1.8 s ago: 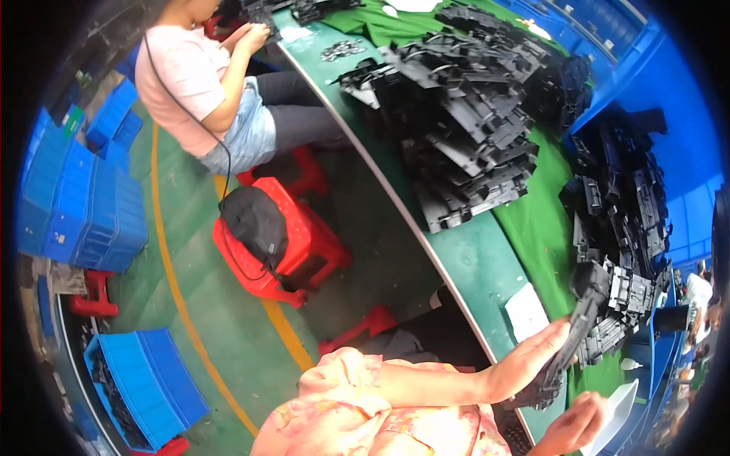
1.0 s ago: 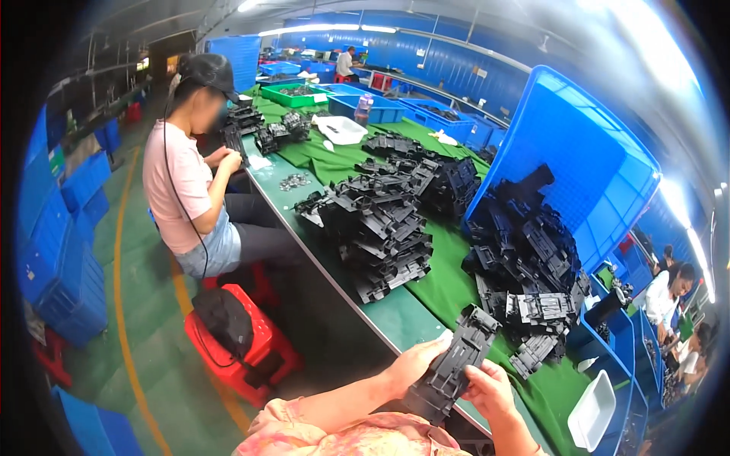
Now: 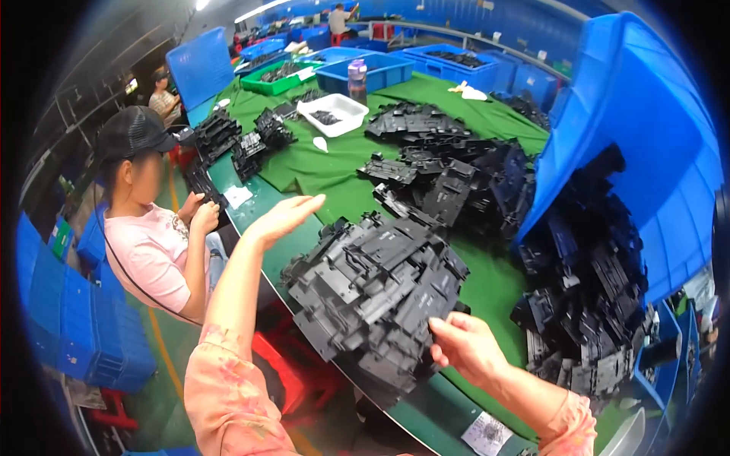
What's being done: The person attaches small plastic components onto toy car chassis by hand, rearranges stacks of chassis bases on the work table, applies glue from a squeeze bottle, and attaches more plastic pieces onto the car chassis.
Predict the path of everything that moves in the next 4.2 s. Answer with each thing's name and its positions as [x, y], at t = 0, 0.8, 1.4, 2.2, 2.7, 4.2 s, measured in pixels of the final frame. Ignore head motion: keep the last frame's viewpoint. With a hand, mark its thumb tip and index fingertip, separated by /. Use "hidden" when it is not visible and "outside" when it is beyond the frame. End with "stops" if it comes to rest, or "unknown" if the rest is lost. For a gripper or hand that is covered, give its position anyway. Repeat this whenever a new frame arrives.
black toy car chassis: [424, 313] [436, 330] [436, 332] [432, 325] [439, 327] [448, 164]
stack of black toy car chassis: [359, 294] [376, 295] [373, 290] [377, 288] [375, 290] [380, 158]
left hand: [322, 201]/[313, 201] [335, 243]/[320, 236] [323, 242]/[313, 242] [335, 252]/[348, 230] [337, 261]/[343, 255] [337, 118]/[349, 123]
right hand: [434, 321]/[439, 335] [451, 348]/[462, 360] [445, 344]/[457, 356] [445, 340]/[461, 340] [445, 340]/[470, 331] [454, 190]/[488, 197]

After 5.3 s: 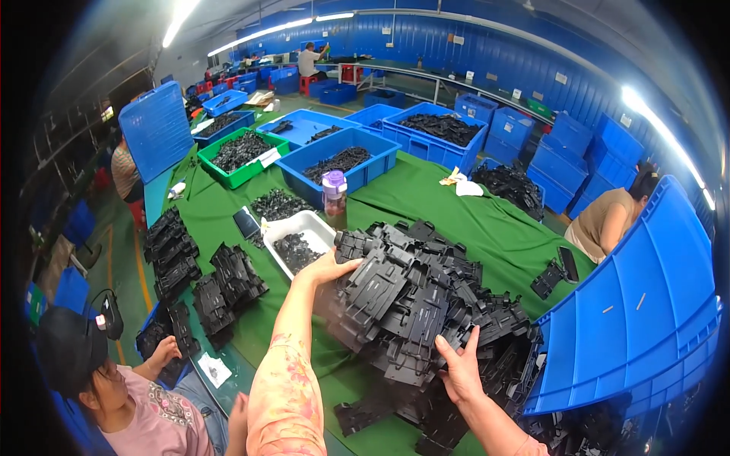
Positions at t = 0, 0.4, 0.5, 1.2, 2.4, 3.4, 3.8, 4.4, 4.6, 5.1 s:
black toy car chassis: [421, 331] [401, 319] [399, 317] [390, 319] hidden hidden hidden hidden hidden hidden
stack of black toy car chassis: [394, 296] [388, 297] [388, 295] [449, 410] stops
left hand: [363, 263]/[345, 245] [345, 246]/[341, 245] [341, 240]/[342, 245] [293, 248]/[299, 249] outside outside outside unknown
right hand: [440, 340]/[479, 328] [430, 335]/[470, 322] [429, 331]/[470, 318] [482, 432]/[482, 403] outside outside unknown

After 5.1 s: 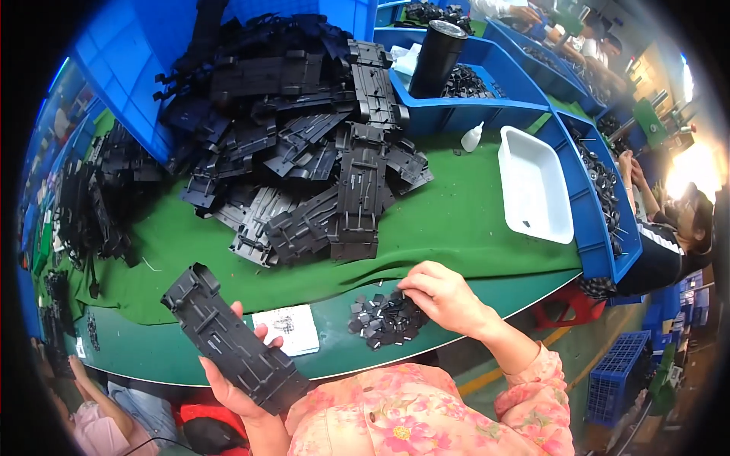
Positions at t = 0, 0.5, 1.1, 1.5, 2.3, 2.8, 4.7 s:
black toy car chassis: [234, 340] [219, 352] [223, 349] [224, 348] [227, 345] [224, 345] [216, 347]
small black plastic piece: hidden hidden hidden hidden [394, 283] [355, 305] [282, 369]
left hand: [196, 358]/[216, 310] [194, 366]/[200, 327] [196, 364]/[206, 326] unknown
right hand: [410, 296]/[405, 288] [413, 292]/[411, 286] [423, 282]/[421, 273] [413, 297]/[412, 286] [403, 284]/[400, 277] [358, 300]/[359, 299] [314, 373]/[292, 367]

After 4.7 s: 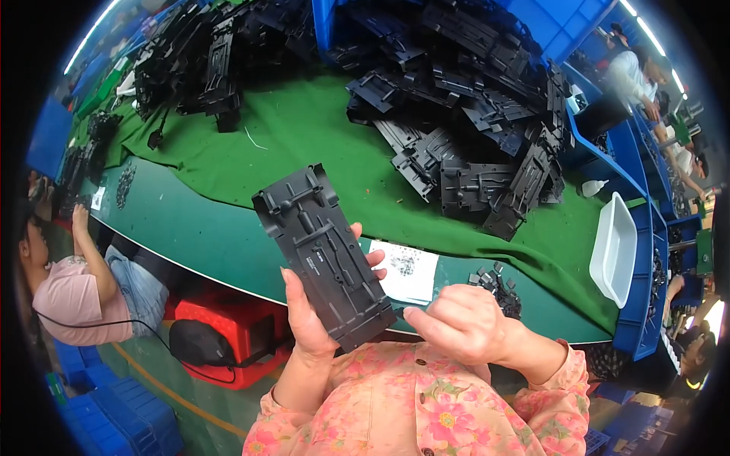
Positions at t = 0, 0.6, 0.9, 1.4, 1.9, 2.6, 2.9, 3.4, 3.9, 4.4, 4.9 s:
black toy car chassis: [325, 258] [323, 262] [328, 261] [319, 266] [316, 270] [298, 273] [298, 271] [299, 268] [318, 254] stops
small black plastic piece: hidden hidden hidden [497, 267] [493, 275] [404, 267] [403, 260] [407, 266] [392, 296] [365, 330] [363, 331]
left hand: [273, 269]/[340, 226] [283, 288]/[348, 232] [276, 290]/[336, 236] [268, 278]/[308, 236] [269, 280]/[311, 240] [263, 288]/[309, 244] unknown
right hand: [431, 326]/[420, 312] [421, 330]/[406, 318] [417, 334]/[401, 320] [505, 272]/[505, 265] [499, 280]/[504, 274] [421, 270]/[417, 264] [416, 266]/[416, 262] [421, 269]/[421, 265] [403, 298]/[403, 297] [392, 335]/[375, 330] [396, 341]/[374, 330]

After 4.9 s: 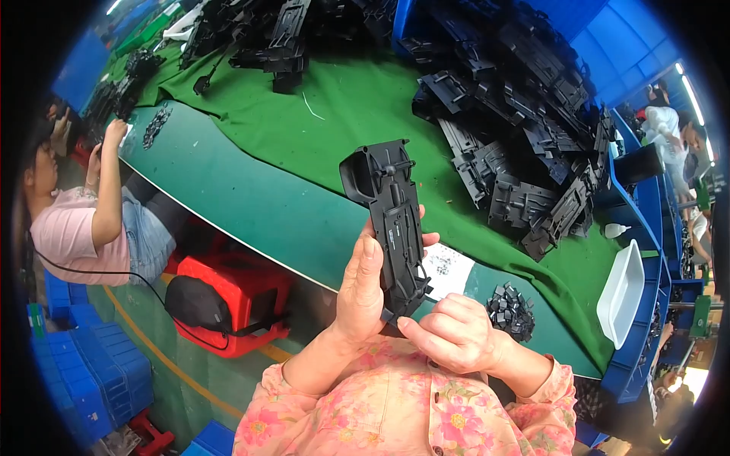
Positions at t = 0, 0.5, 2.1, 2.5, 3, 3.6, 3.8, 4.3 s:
black toy car chassis: [390, 234] [381, 238] [243, 162] stops
black toy car chassis: [560, 217] [560, 217] [476, 254] [418, 254] [385, 256] [378, 262] [371, 262] [363, 260]
small black plastic piece: hidden hidden hidden [523, 300] [527, 303] [531, 307] [530, 309] [472, 288]
left hand: [367, 237]/[397, 202] [352, 235]/[385, 209] [480, 250]/[482, 220] [411, 253]/[421, 222] [370, 253]/[382, 223] [361, 262]/[374, 231] [352, 262]/[365, 231] [355, 264]/[367, 232]
right hand: [424, 337]/[409, 322] [423, 337]/[415, 321] [522, 275]/[517, 284] [526, 311]/[525, 299] [532, 314]/[531, 302] [534, 313]/[535, 304] [535, 312]/[539, 306] [486, 291]/[483, 282]

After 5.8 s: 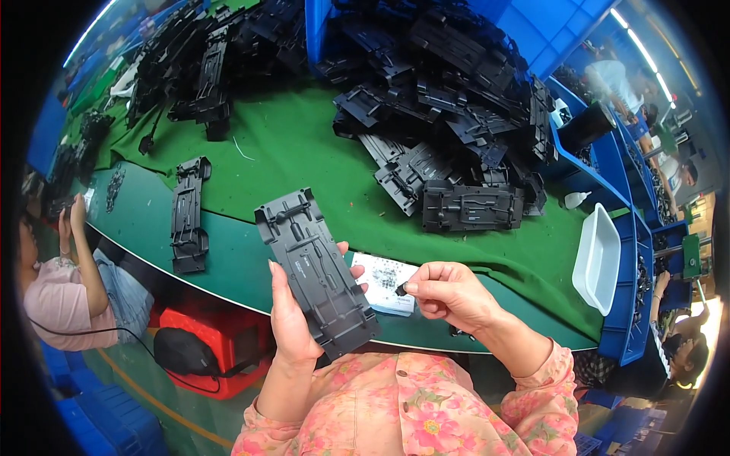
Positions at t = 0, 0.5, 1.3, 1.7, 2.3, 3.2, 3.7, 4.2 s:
black toy car chassis: [316, 274] [321, 271] [318, 275] [310, 281] [302, 278] [292, 279] [300, 272] [329, 263]
small black plastic piece: [401, 290] [384, 324] [378, 323] hidden hidden hidden hidden hidden
small black plastic piece: hidden hidden hidden [464, 287] [454, 285] [380, 271] [392, 277] [382, 312]
left hand: [266, 264]/[330, 243] [271, 269]/[339, 244] [264, 280]/[333, 253] [259, 280]/[314, 254] [256, 278]/[310, 251] [247, 278]/[302, 253] [257, 263]/[311, 240] [286, 247]/[344, 233]
right hand: [410, 287]/[411, 291] [410, 333]/[399, 326] [416, 337]/[403, 323] [471, 292]/[471, 283] [460, 288]/[460, 279] [395, 273]/[391, 266] [400, 276]/[399, 277] [397, 308]/[395, 302]

